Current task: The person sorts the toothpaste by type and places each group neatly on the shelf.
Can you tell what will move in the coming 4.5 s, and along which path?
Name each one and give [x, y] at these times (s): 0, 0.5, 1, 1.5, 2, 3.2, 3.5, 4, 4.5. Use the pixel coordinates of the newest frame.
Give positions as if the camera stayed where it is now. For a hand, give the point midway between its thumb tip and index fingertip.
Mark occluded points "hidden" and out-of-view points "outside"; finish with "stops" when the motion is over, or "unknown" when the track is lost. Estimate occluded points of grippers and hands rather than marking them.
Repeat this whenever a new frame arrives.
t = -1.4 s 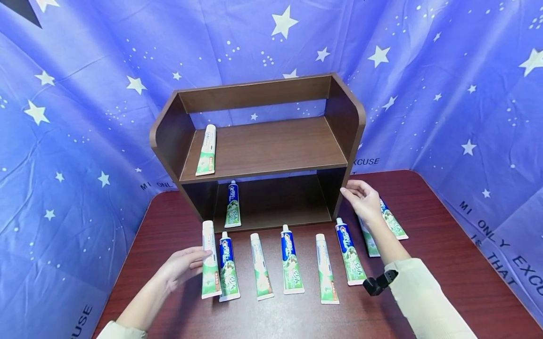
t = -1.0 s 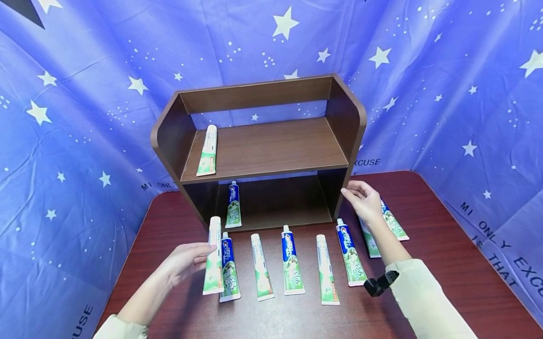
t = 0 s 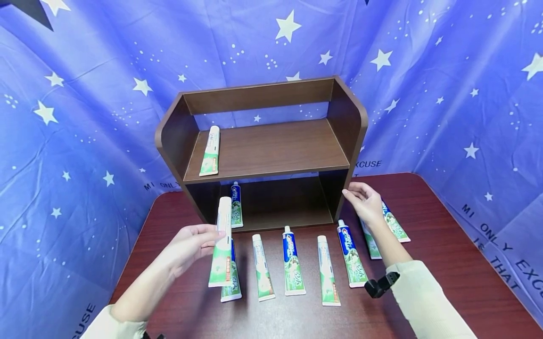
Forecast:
white and green toothpaste tube: [222, 242] [226, 220] [232, 185] [232, 151] [237, 138] [241, 147] [238, 148] stops
left hand: [227, 235] [230, 214] [236, 176] [234, 144] [240, 132] [239, 141] [237, 141] stops

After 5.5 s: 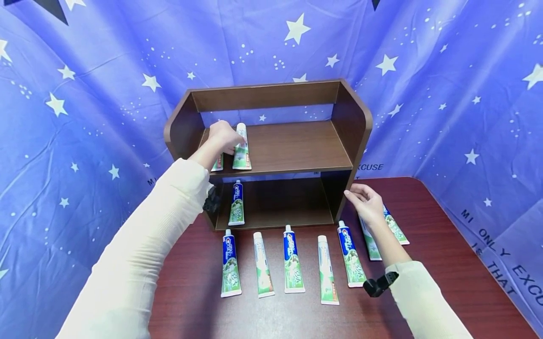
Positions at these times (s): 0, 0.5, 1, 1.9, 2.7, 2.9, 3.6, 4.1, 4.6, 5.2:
blue and green toothpaste tube: [230, 264] [230, 264] [230, 264] [230, 264] [230, 263] [231, 262] [233, 261] [234, 261] [234, 256] [240, 246]
left hand: [240, 138] [240, 138] [237, 156] [223, 230] [228, 257] [230, 257] [235, 260] [236, 259] [236, 253] [243, 243]

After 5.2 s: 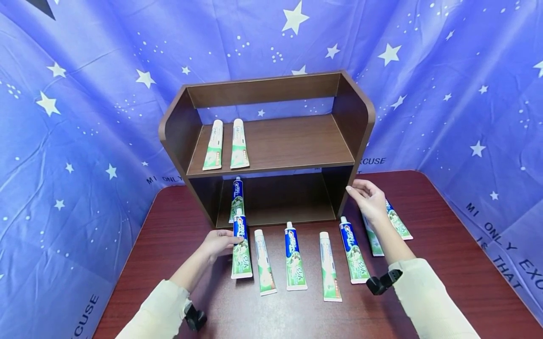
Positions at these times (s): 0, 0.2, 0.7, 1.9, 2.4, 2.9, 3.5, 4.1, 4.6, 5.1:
blue and green toothpaste tube: [241, 245] [242, 239] [250, 226] [260, 199] [257, 199] [261, 201] [257, 200] stops
left hand: [244, 241] [245, 236] [252, 222] [263, 194] [259, 195] [261, 196] [255, 194] [252, 200] [255, 209] [253, 226]

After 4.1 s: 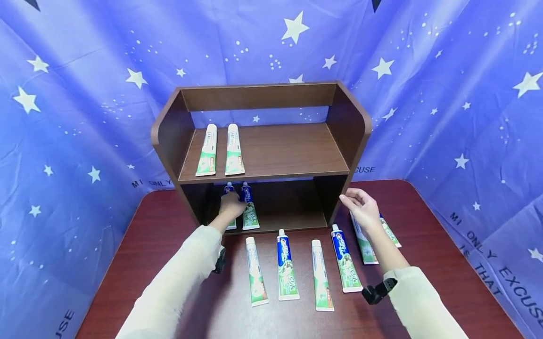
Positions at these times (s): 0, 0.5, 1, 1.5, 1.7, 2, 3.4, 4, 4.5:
left hand: [245, 206] [248, 215] [246, 234] [248, 253] [251, 257] [256, 258] [264, 264] [266, 262] [262, 253]

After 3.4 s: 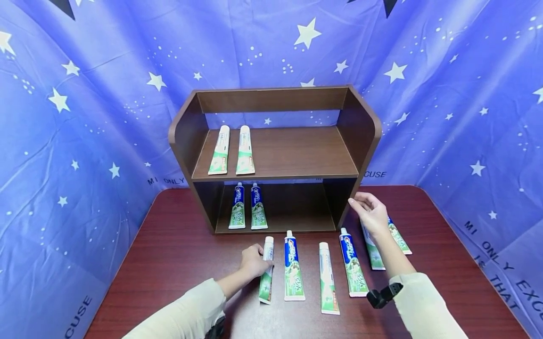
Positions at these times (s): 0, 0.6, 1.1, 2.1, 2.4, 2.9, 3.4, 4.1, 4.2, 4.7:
white and green toothpaste tube: [267, 270] [266, 267] [263, 260] [265, 237] [265, 234] [272, 228] [278, 214] [274, 162] [272, 156] [272, 146]
left hand: [271, 263] [273, 261] [270, 252] [269, 225] [270, 222] [278, 216] [285, 202] [278, 150] [276, 145] [272, 134]

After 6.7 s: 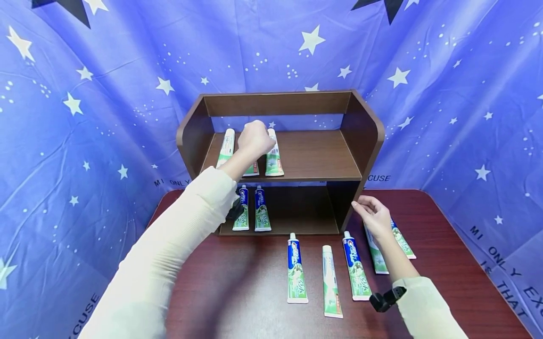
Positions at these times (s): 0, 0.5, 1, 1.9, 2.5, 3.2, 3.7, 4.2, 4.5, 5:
left hand: [271, 142] [270, 145] [258, 171] [227, 219] [200, 216] [202, 200] stops
right hand: [359, 202] [359, 202] [360, 202] [366, 203] [365, 215] [343, 228] [327, 236] [312, 250] [304, 258] [300, 261]

